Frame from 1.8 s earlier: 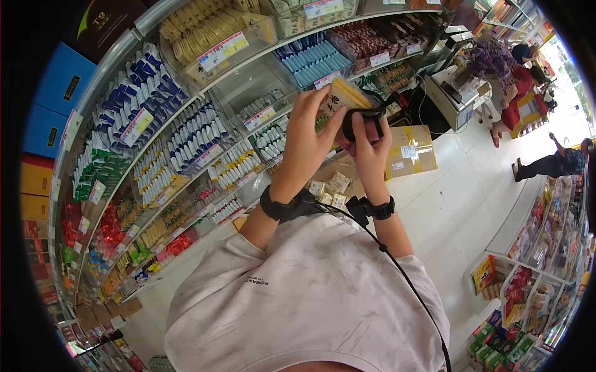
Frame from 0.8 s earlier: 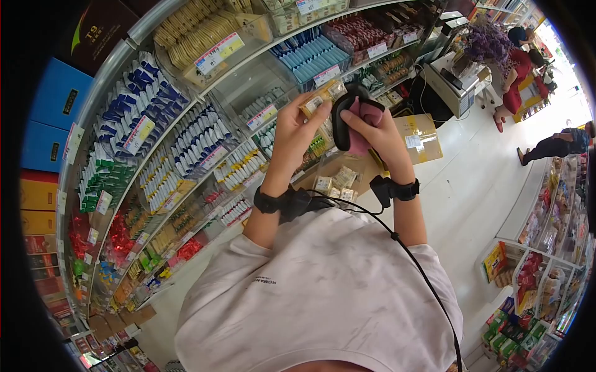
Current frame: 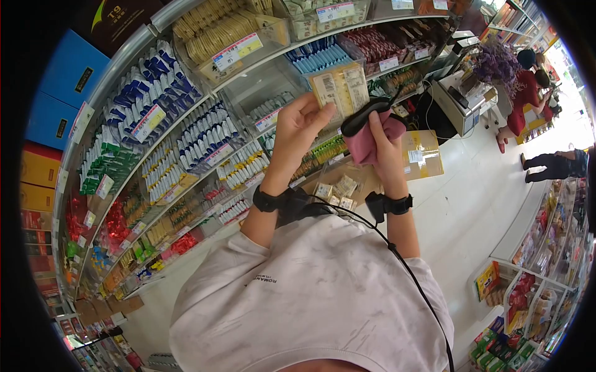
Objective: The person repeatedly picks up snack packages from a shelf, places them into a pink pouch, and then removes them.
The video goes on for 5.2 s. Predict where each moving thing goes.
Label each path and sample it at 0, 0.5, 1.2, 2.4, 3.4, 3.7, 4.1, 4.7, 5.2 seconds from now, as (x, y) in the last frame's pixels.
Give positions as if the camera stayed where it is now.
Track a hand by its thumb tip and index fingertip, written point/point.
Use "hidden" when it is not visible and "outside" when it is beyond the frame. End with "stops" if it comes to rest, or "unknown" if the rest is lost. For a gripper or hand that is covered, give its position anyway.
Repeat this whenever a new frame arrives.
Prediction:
pink cloth with black trim: (369, 133) (355, 141) (380, 150) (382, 157) (342, 208) (345, 190) (355, 171) (346, 156) (342, 161)
yellow snack packet: (340, 90) (346, 92) (365, 107) (358, 126) (336, 192) (332, 184) (332, 184) hidden hidden
left hand: (333, 107)/(335, 96) (345, 110)/(342, 96) (341, 106)/(339, 87) (353, 131)/(345, 112) (287, 180)/(289, 170) (274, 164)/(278, 155) (288, 145)/(291, 137) (327, 140)/(323, 138) (336, 153)/(331, 143)
right hand: (370, 117)/(364, 111) (345, 128)/(343, 115) (359, 141)/(359, 131) (384, 131)/(375, 140) (340, 196)/(344, 199) (349, 182)/(349, 183) (369, 155)/(362, 161) (351, 149)/(349, 150) (342, 154)/(343, 154)

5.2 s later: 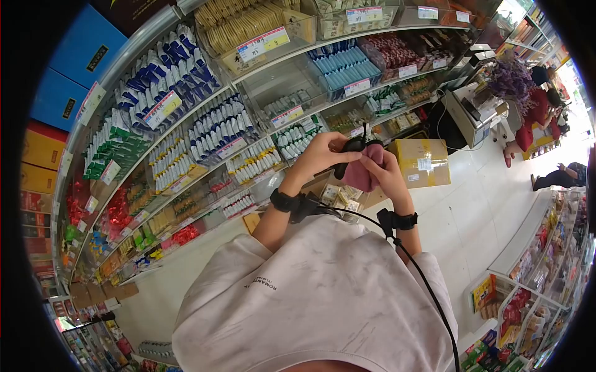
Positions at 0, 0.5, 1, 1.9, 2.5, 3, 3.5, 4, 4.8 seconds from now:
pink cloth with black trim: (361, 166) (371, 164) (369, 157) (378, 156) (366, 150) (370, 151) (373, 155) (377, 140) (390, 147)
left hand: (356, 157)/(351, 146) (363, 159)/(360, 136) (346, 137)/(350, 127) (361, 145)/(365, 164) (356, 146)/(359, 140) (370, 155)/(371, 145) (379, 167)/(383, 154) (371, 136)/(370, 141) (270, 26)/(262, 25)
right hand: (363, 159)/(362, 158) (379, 148)/(378, 147) (391, 147)/(387, 145) (387, 150)/(402, 159) (376, 154)/(379, 145) (384, 150)/(381, 140) (387, 159)/(381, 151) (384, 142)/(372, 140) (400, 145)/(397, 135)

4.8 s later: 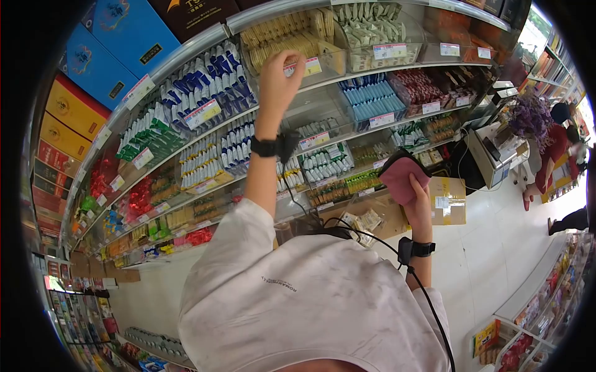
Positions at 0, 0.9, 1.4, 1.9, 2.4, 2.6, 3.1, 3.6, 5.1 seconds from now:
pink cloth with black trim: (403, 178) (401, 181) (406, 149) (391, 150) (353, 144) (349, 149) (365, 166) (402, 170) (437, 208)
yellow snack packet: hidden (298, 49) (379, 130) (363, 144) (351, 161) (336, 158) (339, 166) (379, 166) (417, 193)
left hand: (304, 57)/(298, 55) (297, 51)/(289, 44) (371, 119)/(370, 112) (358, 150)/(352, 124) (351, 171)/(349, 145) (335, 164)/(335, 142) (321, 155)/(327, 149) (373, 176)/(366, 148) (417, 194)/(419, 171)
right hand: (412, 176)/(411, 167) (411, 179)/(408, 172) (414, 138)/(403, 122) (372, 151)/(381, 134) (370, 146)/(350, 138) (362, 150)/(347, 160) (370, 160)/(364, 162) (389, 177)/(395, 163) (441, 195)/(433, 182)

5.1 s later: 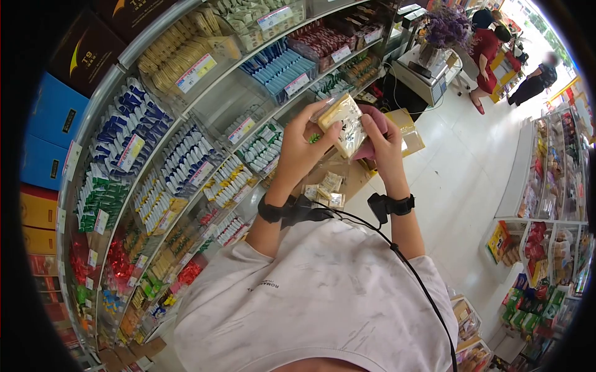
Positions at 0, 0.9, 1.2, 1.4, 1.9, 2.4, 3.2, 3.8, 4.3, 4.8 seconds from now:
pink cloth with black trim: (371, 130) (342, 143) (352, 117) (298, 116) (251, 125) (250, 130) (336, 163) (332, 176) (337, 149) (338, 143)
yellow snack packet: (343, 126) (317, 113) (299, 111) (283, 120) (244, 131) (255, 145) (322, 162) (318, 170) hidden hidden
left hand: (340, 125)/(333, 104) (298, 117)/(295, 104) (290, 122)/(282, 106) (291, 132)/(282, 112) (251, 139)/(241, 125) (259, 151)/(259, 136) (252, 152)/(256, 156) (227, 119)/(236, 120) (227, 33)/(218, 33) (225, 30)/(216, 45)
right hand: (368, 116)/(356, 109) (337, 130)/(334, 119) (348, 115)/(352, 104) (301, 129)/(301, 100) (255, 141)/(248, 121) (255, 145)/(249, 127) (324, 162)/(326, 163) (333, 169)/(332, 168) (338, 143)/(335, 139) (340, 138)/(337, 134)

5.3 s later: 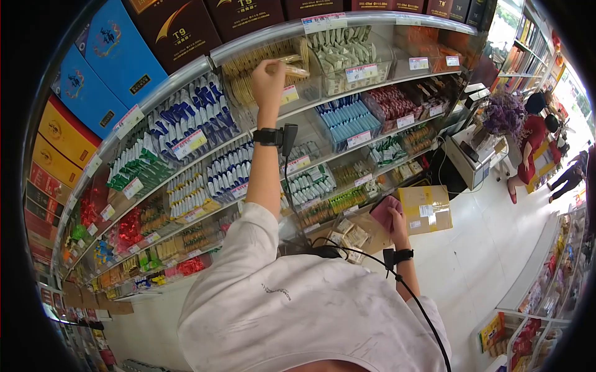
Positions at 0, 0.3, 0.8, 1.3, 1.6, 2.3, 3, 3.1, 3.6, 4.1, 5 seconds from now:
pink cloth with black trim: (385, 212) (384, 195) (377, 180) (385, 178) (387, 174) (371, 146) (372, 147) (372, 149) (386, 163) (388, 165) (376, 168)
yellow snack packet: (294, 71) (299, 77) (365, 164) (364, 166) (362, 171) (375, 173) (364, 168) (367, 170) (361, 171) (364, 161) (360, 167)
left hand: (281, 64)/(279, 66) (291, 85)/(283, 70) (352, 167)/(352, 152) (350, 165)/(353, 153) (356, 176)/(351, 150) (375, 187)/(366, 150) (368, 177)/(367, 155) (370, 179)/(370, 159) (354, 170)/(354, 161) (352, 163)/(344, 146) (365, 173)/(357, 149)
right hand: (390, 208)/(388, 201) (393, 186)/(387, 177) (385, 164)/(375, 155) (390, 166)/(385, 155) (385, 170)/(380, 161) (393, 163)/(369, 152) (381, 168)/(375, 145) (384, 161)/(374, 143) (376, 163)/(375, 164) (372, 168)/(374, 163) (383, 161)/(368, 176)

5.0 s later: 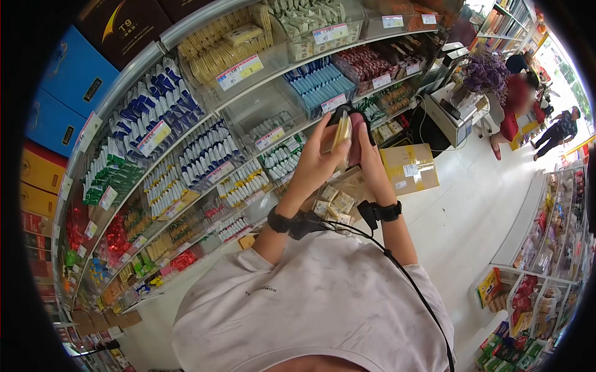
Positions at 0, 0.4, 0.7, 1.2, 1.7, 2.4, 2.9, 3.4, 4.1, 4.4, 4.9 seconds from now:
pink cloth with black trim: (356, 132) (343, 127) (358, 120) (354, 149) (360, 148) (385, 126) (338, 125) (373, 127) (372, 190) (356, 206) (358, 175)
yellow snack packet: (339, 134) (338, 133) (337, 132) (333, 119) (353, 124) (341, 130) (328, 138) (361, 122) (364, 174) (346, 192) (342, 199)
left hand: (345, 139)/(333, 114) (337, 132)/(341, 126) (344, 138)/(340, 119) (327, 126)/(324, 110) (336, 138)/(344, 119) (339, 137)/(334, 123) (319, 123)/(333, 113) (362, 139)/(352, 109) (343, 148)/(341, 149) (314, 152)/(314, 154) (274, 92)/(282, 95)
right hand: (363, 124)/(348, 141) (343, 141)/(340, 116) (361, 126)/(346, 124) (352, 138)/(346, 136) (384, 128)/(363, 119) (383, 133)/(383, 125) (338, 144)/(336, 115) (375, 131)/(365, 122) (366, 176)/(364, 177) (349, 194)/(348, 197) (360, 165)/(359, 164)

